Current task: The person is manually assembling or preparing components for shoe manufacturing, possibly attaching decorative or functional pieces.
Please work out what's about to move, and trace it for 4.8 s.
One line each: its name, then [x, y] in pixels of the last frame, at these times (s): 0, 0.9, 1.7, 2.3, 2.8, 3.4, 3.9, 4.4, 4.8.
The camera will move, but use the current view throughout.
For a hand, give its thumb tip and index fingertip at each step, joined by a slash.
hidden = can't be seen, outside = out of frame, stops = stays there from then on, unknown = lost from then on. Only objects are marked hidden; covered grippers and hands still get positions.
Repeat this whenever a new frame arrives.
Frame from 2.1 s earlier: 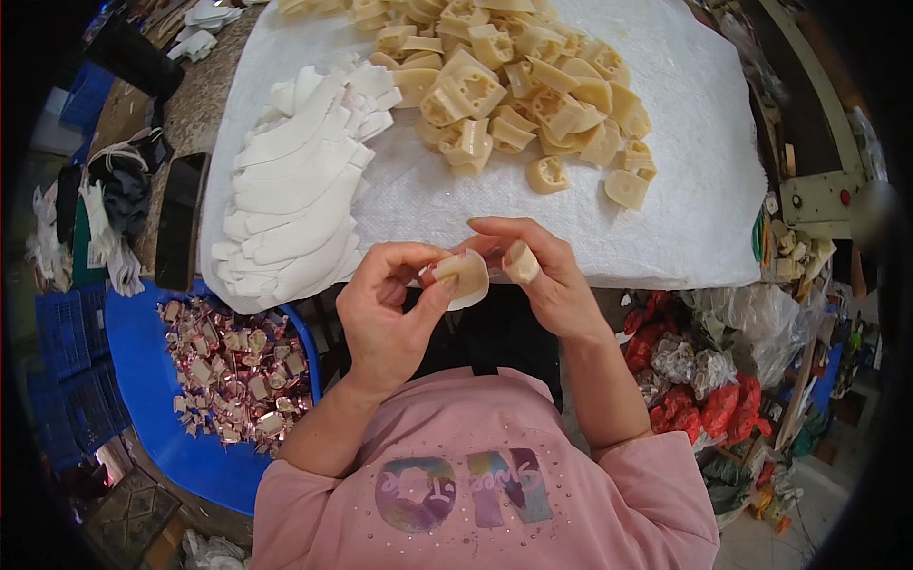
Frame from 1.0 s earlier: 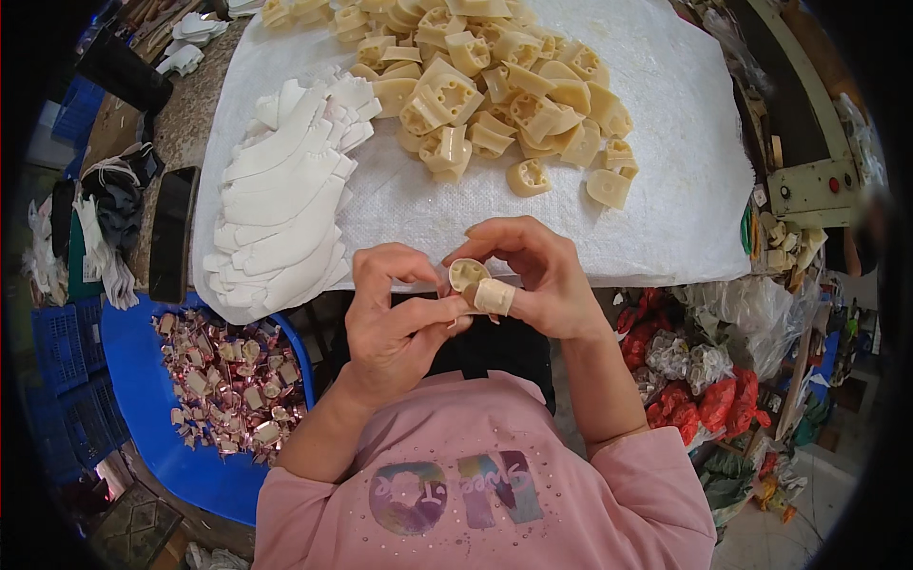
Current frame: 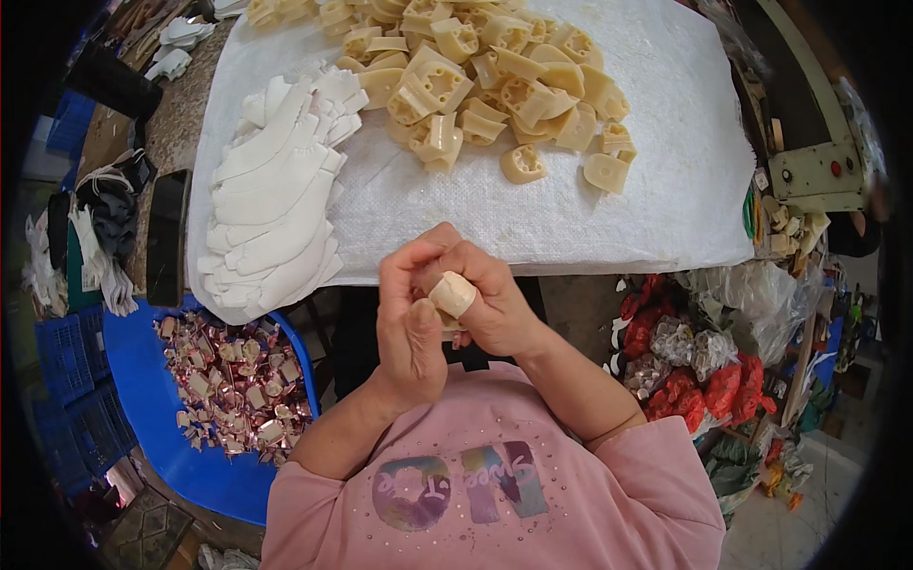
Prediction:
beige shoe heel with metallic pink cover: [445, 302] [417, 269] [434, 263] [427, 258] [447, 296] [446, 280] [449, 282] [405, 286] [195, 374]
left hand: [423, 315]/[429, 241] [377, 279]/[399, 196] [407, 290]/[419, 210] [437, 283]/[425, 209] [453, 306]/[452, 255] [467, 283]/[446, 243] [461, 274]/[452, 231] [426, 281]/[393, 245] [211, 365]/[181, 357]
right hand: [431, 292]/[426, 293] [450, 265]/[452, 228] [427, 293]/[425, 227] [491, 239]/[465, 224] [462, 274]/[465, 271] [471, 260]/[445, 246] [466, 261]/[445, 233] [433, 271]/[415, 239] [354, 208]/[330, 176]

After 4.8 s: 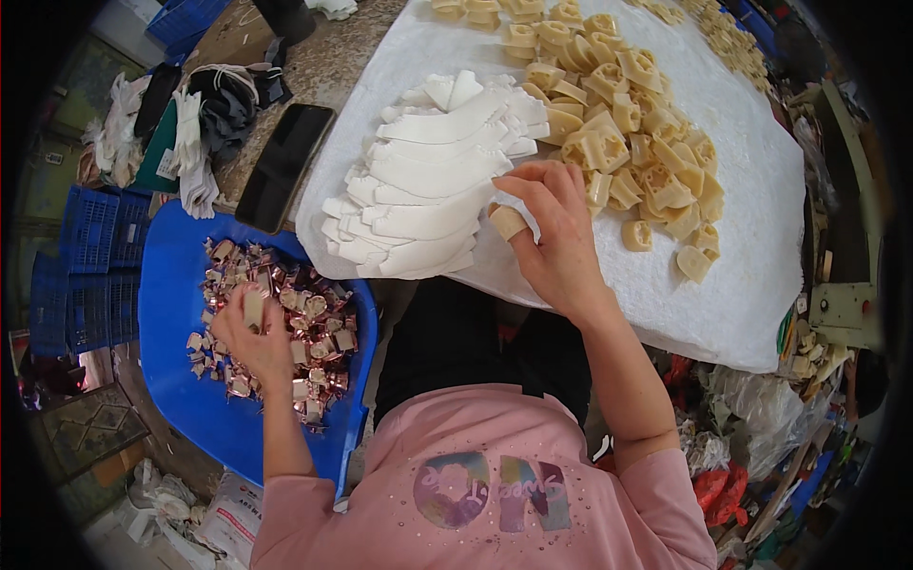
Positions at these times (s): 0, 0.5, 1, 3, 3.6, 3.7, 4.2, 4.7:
beige shoe heel with metallic pink cover: [255, 305] [320, 391] stops
beige plastic shoe heel: [636, 235] [636, 235] [636, 235] [636, 235] [625, 268] [623, 266] [599, 293] [586, 306]
left hand: [272, 304]/[244, 283] [371, 244]/[372, 219] [418, 237]/[420, 219] [521, 265]/[541, 267] [512, 247]/[537, 245] [513, 246]/[537, 244] [530, 261]/[558, 249] [540, 290]/[564, 275]
right hand: [506, 219]/[500, 184] [454, 181]/[435, 159] [425, 172]/[414, 152] [619, 283]/[626, 258] [626, 281]/[633, 261] [626, 279]/[629, 254] [582, 302]/[616, 284] [580, 304]/[607, 297]

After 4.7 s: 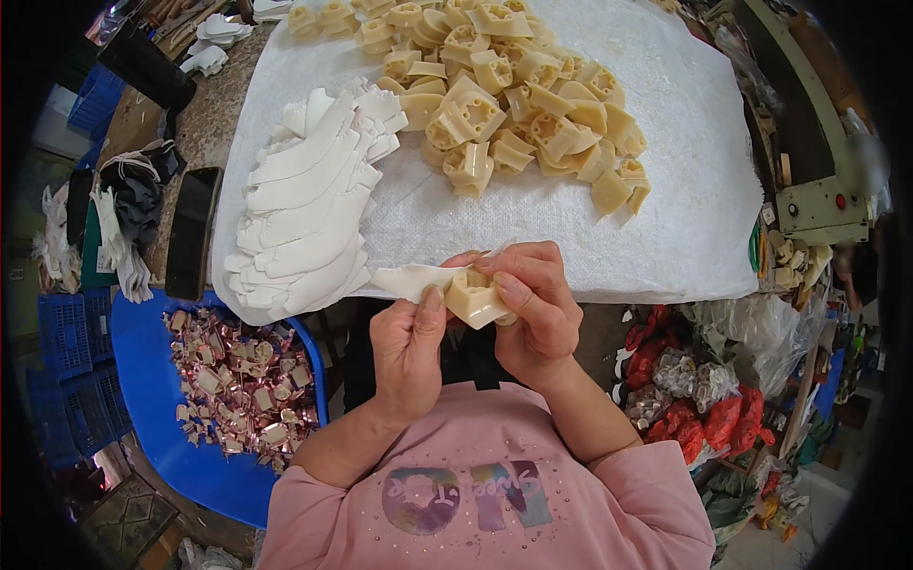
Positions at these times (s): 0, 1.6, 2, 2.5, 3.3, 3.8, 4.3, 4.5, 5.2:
beige plastic shoe heel: [475, 296] [483, 321] [475, 323] [436, 287] [486, 305] [487, 323] [477, 296] [478, 305] [493, 313]
white and metallic pink cover strip: [432, 281] [464, 307] [455, 291] [444, 269] [478, 292] [484, 307] [468, 284] [453, 295] [473, 299]
left hand: [429, 290]/[462, 264] [464, 328]/[459, 307] [480, 324]/[459, 320] [431, 304]/[428, 303] [473, 325]/[476, 326] [469, 335]/[461, 345] [467, 309]/[457, 292] [471, 303]/[463, 289] [481, 308]/[472, 299]
right hand: [485, 291]/[496, 281] [488, 330]/[483, 314] [486, 338]/[474, 329] [480, 333]/[491, 311] [509, 315]/[487, 294] [493, 337]/[476, 278] [507, 289]/[494, 249] [493, 298]/[487, 280] [489, 306]/[500, 293]

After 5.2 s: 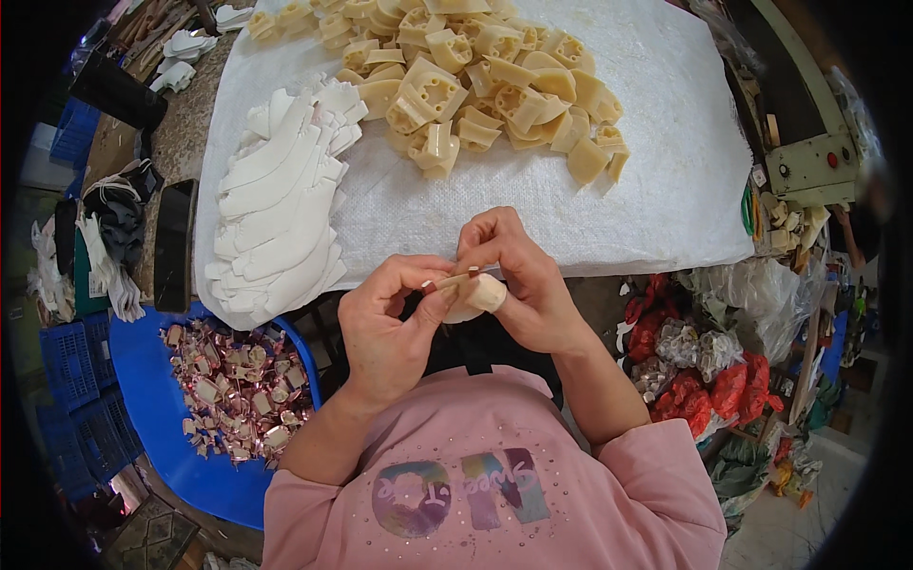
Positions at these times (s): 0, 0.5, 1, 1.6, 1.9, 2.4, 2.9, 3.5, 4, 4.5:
beige plastic shoe heel: [459, 295] [464, 293] [453, 306] [470, 331] [456, 320] [451, 311] [456, 334] [440, 314] [452, 294] [464, 314]
white and metallic pink cover strip: [445, 282] [445, 293] [441, 293] [446, 296] [449, 298] [434, 292] [438, 328] [431, 292] [445, 292] [452, 335]
left hand: [454, 291]/[445, 283] [460, 313]/[454, 307] [442, 302]/[457, 246] [455, 341]/[460, 261] [431, 307]/[447, 255] [400, 295]/[443, 235] [462, 362]/[452, 271] [439, 332]/[439, 223] [467, 322]/[436, 236] [459, 327]/[457, 279]
right hand: [463, 288]/[472, 274] [477, 301]/[457, 252] [449, 328]/[454, 271] [459, 320]/[442, 314] [476, 323]/[444, 289] [499, 278]/[435, 259] [461, 310]/[450, 302] [491, 289]/[446, 260] [459, 294]/[459, 270] [481, 284]/[474, 287]

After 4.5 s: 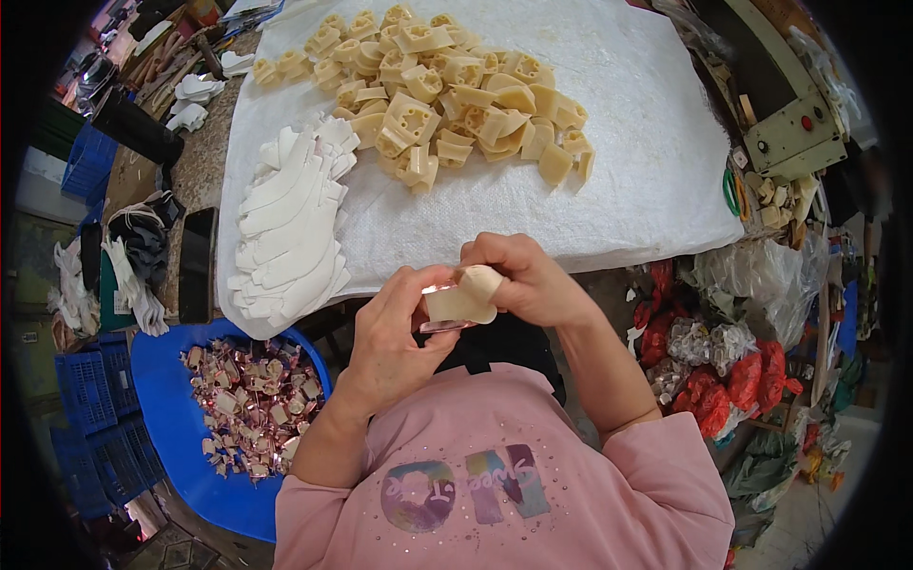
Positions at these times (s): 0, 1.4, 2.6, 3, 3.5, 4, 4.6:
beige plastic shoe heel: [452, 304] [396, 269] hidden hidden hidden hidden hidden
white and metallic pink cover strip: [444, 323] [408, 253] hidden hidden hidden hidden hidden
white and metallic pink cover strip: hidden [283, 187] [283, 187] [283, 181] [278, 181] [206, 143] [377, 250]
left hand: [451, 318]/[444, 273] [413, 273]/[372, 260] [346, 229]/[338, 186] [351, 230]/[346, 191] [352, 229]/[350, 193] [361, 232]/[345, 191] [352, 242]/[384, 227]
right hand: [463, 275]/[460, 280] [443, 229]/[415, 230] [346, 138]/[315, 132] [347, 133]/[320, 129] [331, 133]/[316, 127] [317, 67]/[313, 44] [469, 199]/[454, 161]

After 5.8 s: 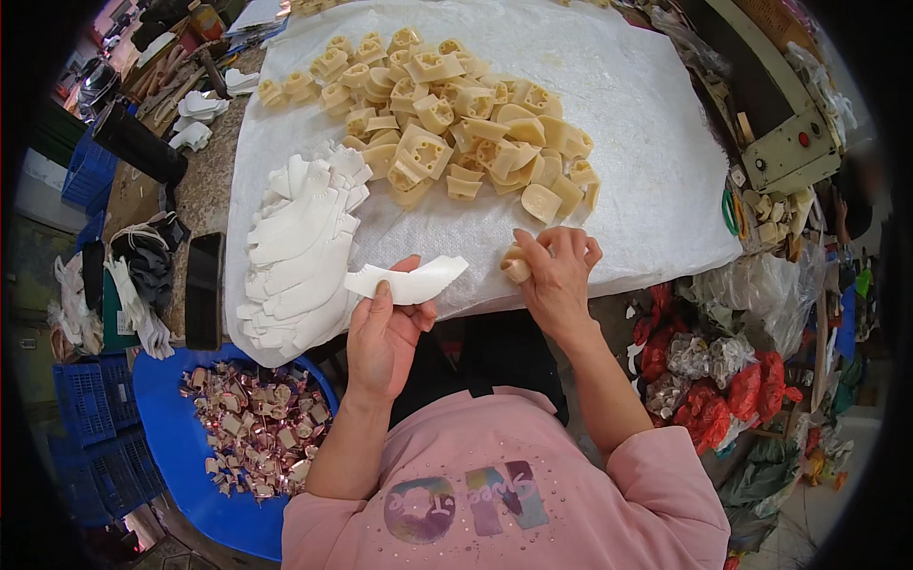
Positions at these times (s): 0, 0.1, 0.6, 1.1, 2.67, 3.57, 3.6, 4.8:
beige plastic shoe heel: [515, 261] [519, 262] [468, 300] [461, 310] [469, 321] [450, 317] [454, 323] [478, 332]
white and metallic pink cover strip: [407, 284] [412, 286] [427, 288] [424, 301] [454, 319] [472, 294] [474, 299] [464, 333]
left hand: [384, 279]/[414, 261] [387, 283]/[416, 265] [404, 290]/[434, 270] [424, 304]/[448, 285] [462, 324]/[454, 315] [441, 326]/[438, 327] [451, 332]/[448, 334] [469, 341]/[467, 343]
right hand: [525, 265]/[519, 225] [529, 269]/[521, 232] [473, 311]/[485, 282] [470, 312]/[472, 291] [476, 331]/[470, 321] [497, 312]/[483, 301] [501, 309]/[484, 298] [479, 336]/[459, 300]

